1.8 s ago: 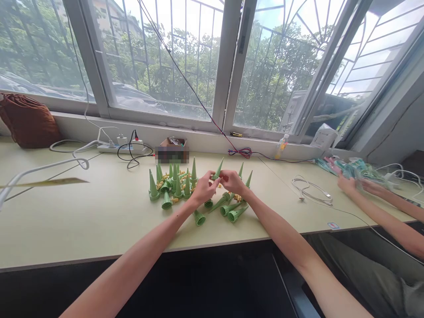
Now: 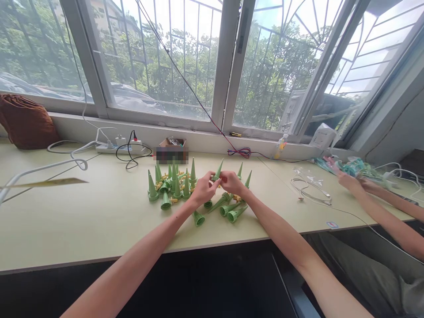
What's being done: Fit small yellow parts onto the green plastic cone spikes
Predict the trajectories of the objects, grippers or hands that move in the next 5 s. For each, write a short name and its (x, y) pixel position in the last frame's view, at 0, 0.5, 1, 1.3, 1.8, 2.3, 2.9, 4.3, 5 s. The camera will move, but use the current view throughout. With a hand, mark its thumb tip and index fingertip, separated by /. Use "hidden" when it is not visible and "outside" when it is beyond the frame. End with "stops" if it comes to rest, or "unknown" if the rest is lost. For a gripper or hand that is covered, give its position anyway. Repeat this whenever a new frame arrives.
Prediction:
right hand: (220, 181)/(219, 183) (220, 182)/(219, 184) (220, 182)/(217, 184) (221, 182)/(217, 184) (218, 174)/(217, 175) (220, 170)/(217, 170) (218, 171)/(217, 173) stops

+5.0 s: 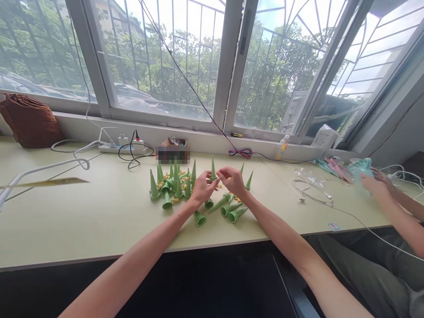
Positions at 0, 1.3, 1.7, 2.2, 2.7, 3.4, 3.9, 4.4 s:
right hand: (218, 173)/(218, 175) (219, 172)/(218, 176) (218, 172)/(218, 175) (218, 172)/(218, 175) (219, 172)/(218, 176) (215, 174)/(217, 180) (216, 176)/(216, 180) (218, 172)/(223, 183)

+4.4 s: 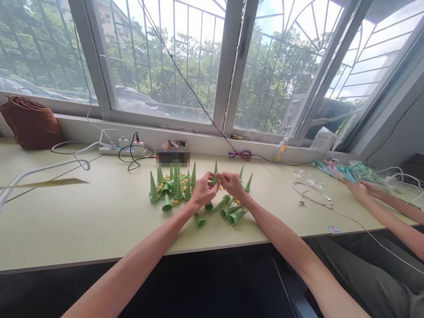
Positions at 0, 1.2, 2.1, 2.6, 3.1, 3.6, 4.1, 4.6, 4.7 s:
right hand: (218, 174)/(223, 185) (215, 178)/(217, 179) (216, 177)/(217, 180) (216, 177)/(218, 182) (215, 178)/(217, 183) (216, 176)/(219, 184) (216, 177)/(220, 186) stops

